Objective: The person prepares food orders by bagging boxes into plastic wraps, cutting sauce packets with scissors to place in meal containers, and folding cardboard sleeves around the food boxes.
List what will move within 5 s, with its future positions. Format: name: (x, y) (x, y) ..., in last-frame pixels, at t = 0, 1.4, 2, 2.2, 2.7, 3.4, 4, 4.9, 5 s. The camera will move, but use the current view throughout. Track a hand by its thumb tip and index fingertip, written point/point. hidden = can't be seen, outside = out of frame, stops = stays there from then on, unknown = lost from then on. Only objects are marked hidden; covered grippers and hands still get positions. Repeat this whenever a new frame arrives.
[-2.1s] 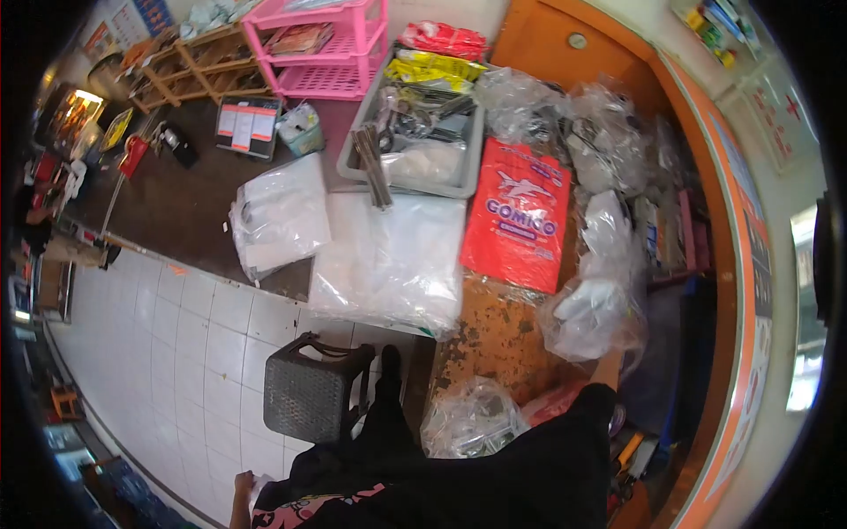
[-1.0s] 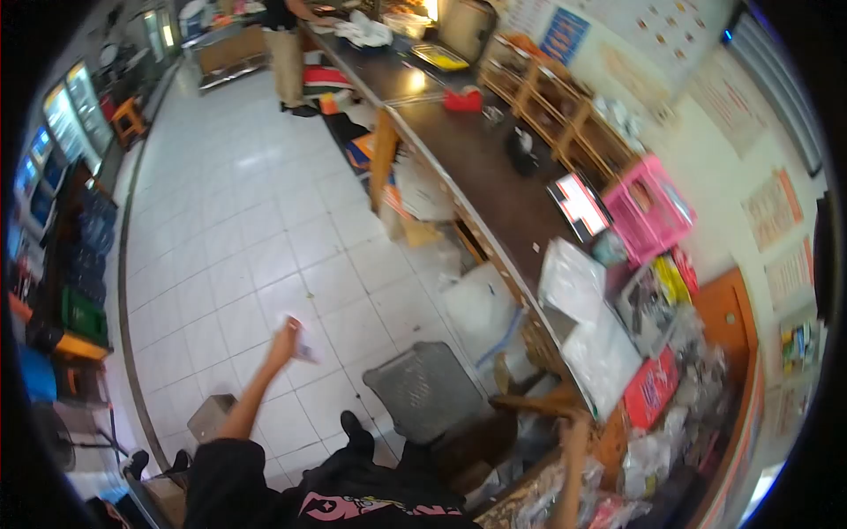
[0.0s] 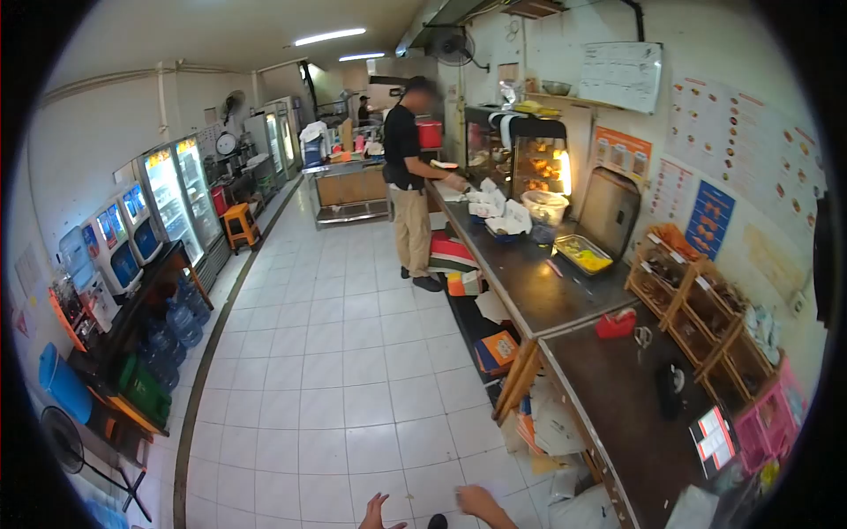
long white order receipt: hidden (493, 216) (510, 169) (502, 150) (469, 181) (505, 158) (520, 129) hidden hidden
long white order receipt: (504, 128) (504, 128) (504, 128) (504, 128) (471, 172) (449, 188) (435, 197) (487, 207) (493, 210)
left hand: (403, 520)/(379, 491) (473, 217)/(477, 224) (484, 200)/(487, 206) (476, 204)/(480, 210) (455, 159)/(461, 166) (448, 163)/(450, 166) (438, 192)/(434, 194) (481, 171)/(478, 172) (486, 171)/(485, 173)
right hand: (456, 500)/(460, 496) (491, 169)/(491, 167) (504, 140)/(506, 138) (503, 133)/(505, 132) (473, 152)/(472, 153) (494, 126)/(495, 124) (513, 115)/(514, 116) (478, 206)/(476, 209) (486, 203)/(484, 208)

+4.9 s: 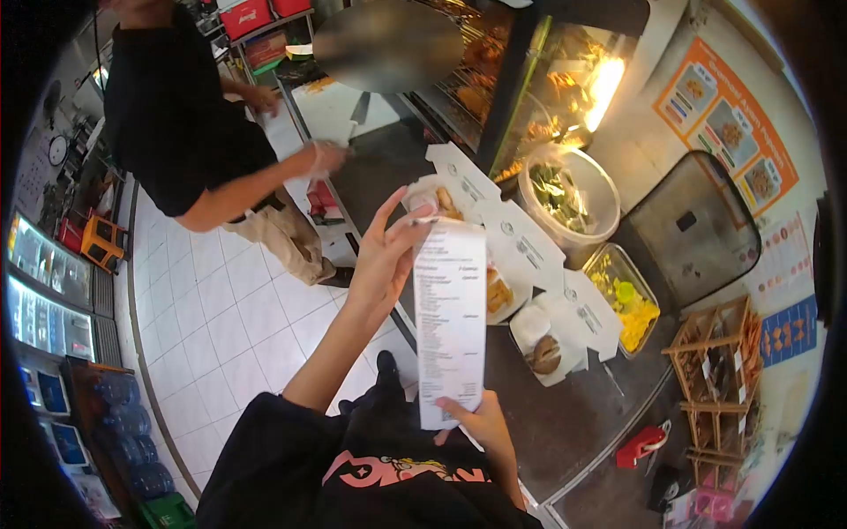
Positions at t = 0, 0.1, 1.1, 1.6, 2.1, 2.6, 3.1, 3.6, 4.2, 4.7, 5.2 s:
long white order receipt: (451, 324) (471, 329) (449, 243) (450, 228) (436, 222) (413, 219) (378, 205) (389, 208) (394, 186) (427, 191) (462, 197)
white meal box with wrapped rice and fried chicken: (438, 201) (438, 201) (438, 201) (438, 201) (438, 201) (438, 201) (438, 201) (443, 228) (444, 212) (429, 199) (429, 199)
white meal box with rice and brown patty: (540, 343) (540, 343) (540, 343) (540, 343) (540, 343) (540, 343) (540, 343) (540, 343) (545, 348) (549, 328) (549, 328)
small clear packet of green leaves: hidden hidden hidden (570, 208) (611, 206) (546, 257) (497, 276) stops
lime green scoop: (626, 294) (626, 294) (626, 294) (626, 294) (626, 294) (626, 294) (626, 294) (626, 294) (626, 294) (556, 233) (567, 240)
left hand: (423, 228)/(402, 192) (446, 228)/(434, 198) (414, 133)/(450, 138) (426, 122)/(461, 133) (420, 123)/(456, 133) (408, 132)/(439, 145) (393, 149)/(405, 165) (420, 191)/(408, 195) (414, 167)/(419, 184) (433, 119)/(459, 135) (470, 116)/(494, 130)
right hand: (437, 407)/(431, 403) (467, 406)/(459, 409) (542, 181)/(539, 190) (550, 193)/(553, 184) (592, 185)/(596, 195) (536, 233)/(538, 243) (590, 185)/(600, 177) (570, 382)/(574, 388) (562, 370)/(570, 382) (540, 205)/(541, 205) (551, 206)/(552, 205)

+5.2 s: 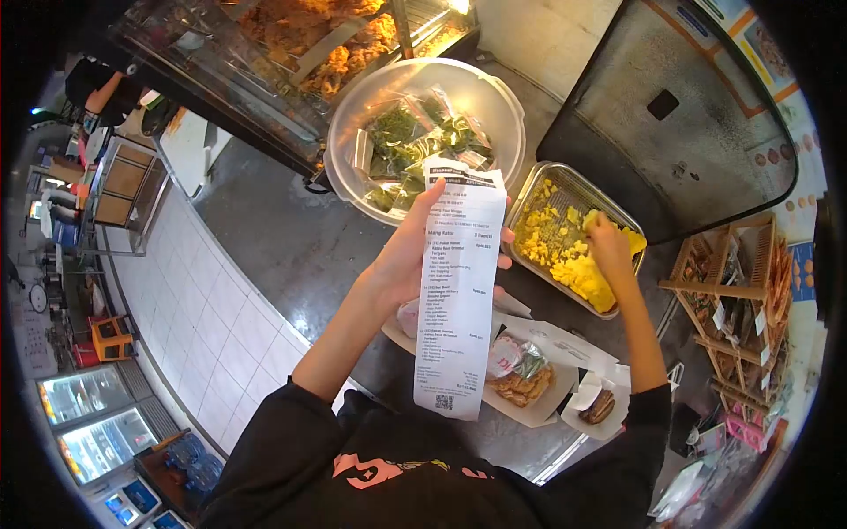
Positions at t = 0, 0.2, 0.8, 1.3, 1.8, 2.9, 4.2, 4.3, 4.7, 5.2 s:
long white order receipt: (458, 291) (465, 272) (479, 257) (462, 267) (465, 267) (505, 261) (520, 259) stops
lime green scoop: (594, 221) (624, 245) (608, 239) (615, 240) (608, 227) (587, 219) (543, 243) (540, 243) (544, 236) (569, 237)
left hand: (437, 178)/(506, 200) (452, 161)/(515, 188) (475, 149)/(527, 177) (450, 156)/(508, 184) (508, 205)/(523, 227) (512, 201)/(520, 211) (533, 209)/(541, 220) unknown
right hand: (591, 235)/(592, 233) (631, 254)/(633, 249) (594, 256)/(594, 261) (605, 254)/(608, 257) (605, 244)/(607, 251) (589, 239)/(590, 246) (565, 248)/(551, 255) (566, 250)/(551, 256) (572, 257)/(558, 259) (601, 262)/(587, 262)

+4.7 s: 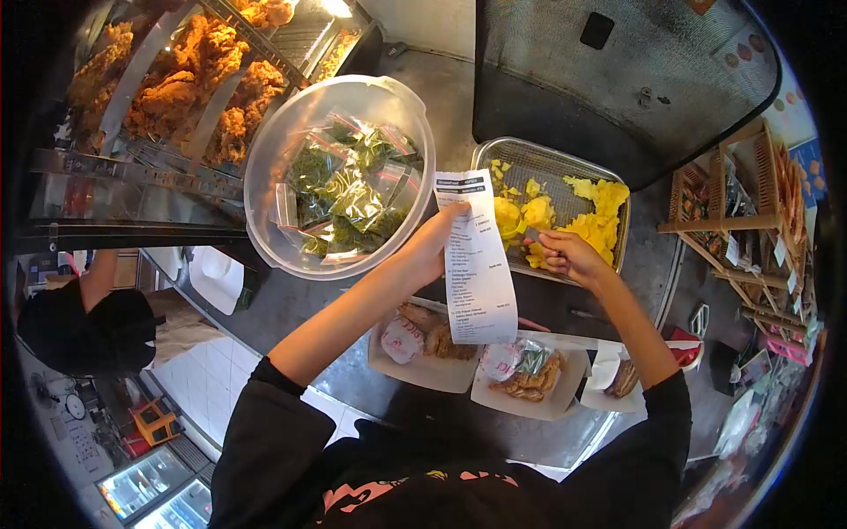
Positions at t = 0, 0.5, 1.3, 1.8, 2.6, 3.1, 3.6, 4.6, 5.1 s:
long white order receipt: (476, 258) (476, 262) (519, 295) (656, 351) (617, 392) (654, 393) (648, 397) stops
white meal box with rice and brown patty: (614, 380) (614, 380) (613, 401) (613, 375) stops
lime green scoop: (510, 220) (535, 214) (526, 230) (520, 239) stops
small brown sauce packet: hidden hidden hidden hidden hidden (756, 347) (645, 363) (631, 352) (631, 352)
small brown sauce packet: hidden hidden hidden hidden hidden (753, 354) (582, 436) (546, 377) (546, 377)
left hand: (467, 205)/(482, 214) (469, 219)/(486, 228) (551, 356)/(582, 346) (743, 417)/(739, 405) (671, 384)/(674, 365) (698, 422)/(712, 397) (601, 464)/(601, 459) (470, 484)/(462, 493) (475, 502)/(469, 508)
right hand: (542, 236)/(528, 243) (574, 235)/(560, 239) (636, 437)/(650, 409) (645, 440)/(637, 437) (776, 266)/(779, 270) (764, 375)/(764, 375) (671, 414)/(677, 401) (770, 265)/(775, 264) (771, 338)/(773, 335)

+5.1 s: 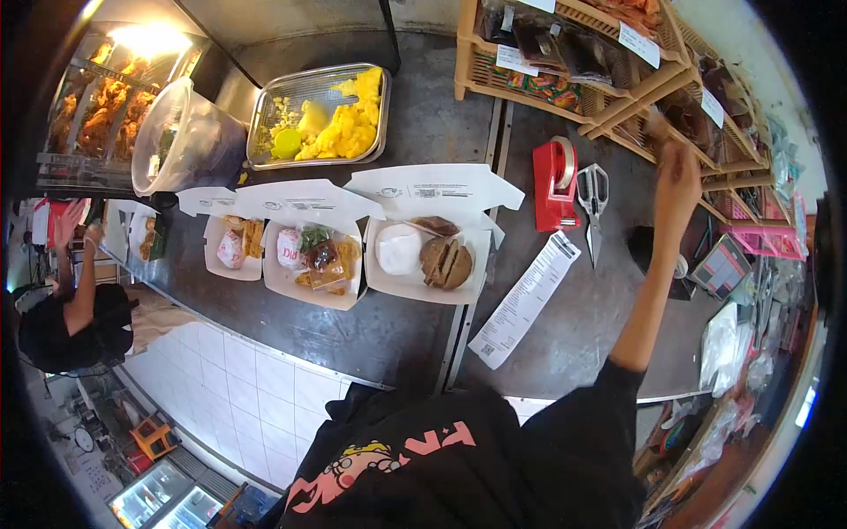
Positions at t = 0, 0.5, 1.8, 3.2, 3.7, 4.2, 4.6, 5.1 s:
long white order receipt: (525, 300) (525, 300) (534, 315) stops
white meal box with wrapped rice and sliced chicken: (314, 261) (314, 261) (314, 261) (309, 265) (334, 326) (398, 357) (400, 355) (409, 347)
small brown sauce packet: (322, 257) (322, 257) (322, 257) (322, 257) (322, 257) (322, 257) (322, 257) (424, 332)
small brown sauce packet: (658, 130) (223, 289) (234, 241) stops
left hand: (344, 437)/(346, 448) (313, 418)/(312, 426) (506, 334)/(514, 313) (286, 322)/(287, 323) (300, 341)/(292, 342) (351, 370)/(348, 354) (356, 371)/(352, 355) (367, 366)/(360, 347)
right hand: (669, 151)/(671, 146) (222, 318)/(229, 306) (517, 359)/(520, 348) (331, 294)/(343, 292) (374, 359)/(381, 359) (452, 331)/(459, 329) (449, 328)/(451, 330) (420, 361)/(411, 339)

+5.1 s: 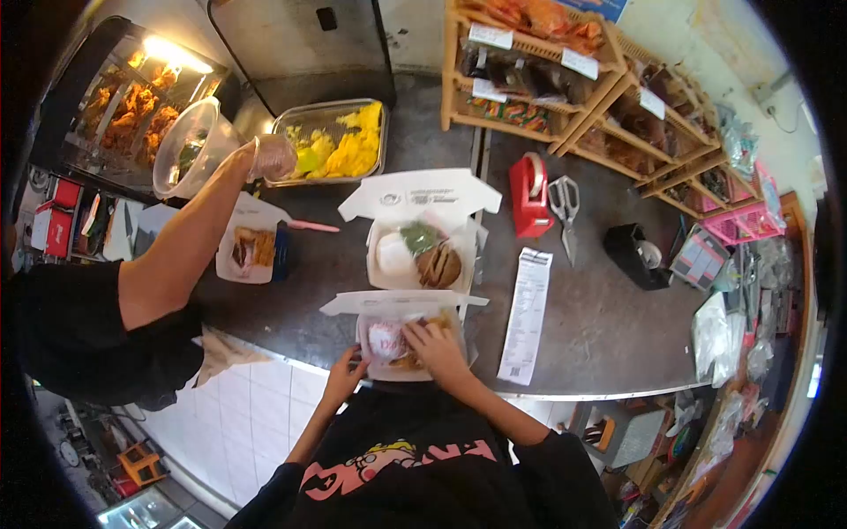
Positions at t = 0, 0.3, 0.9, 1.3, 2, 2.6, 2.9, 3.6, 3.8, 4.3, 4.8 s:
small brown sauce packet: (421, 329) (425, 324) (618, 121) hidden hidden hidden hidden hidden hidden hidden hidden
strip of dark sauce packets: hidden hidden hidden (510, 72) (532, 138) (616, 99) (614, 119) (585, 144) (602, 147) (628, 138) (637, 159)
silver kitchen scissors: (565, 213) (565, 213) (565, 213) (565, 213) (565, 213) (565, 213) (565, 213) (574, 226) (586, 232) (585, 309) (597, 277)
left hand: (368, 362)/(361, 347) (368, 361)/(361, 346) (370, 361)/(360, 350) (368, 361)/(361, 351) (360, 365)/(346, 360) (575, 138)/(561, 97) (588, 123)/(583, 106) (585, 110)/(575, 129) (614, 113)/(600, 130) (639, 100)/(626, 114) (651, 116)/(629, 121)
right hand: (419, 348)/(410, 327) (421, 350)/(414, 337) (604, 115)/(608, 114) (519, 78)/(527, 85) (585, 82)/(592, 77) (704, 28)/(693, 31) (676, 48)/(673, 53) (592, 218)/(590, 211) (596, 235)/(595, 227) (622, 327)/(577, 342) (655, 314)/(587, 302)

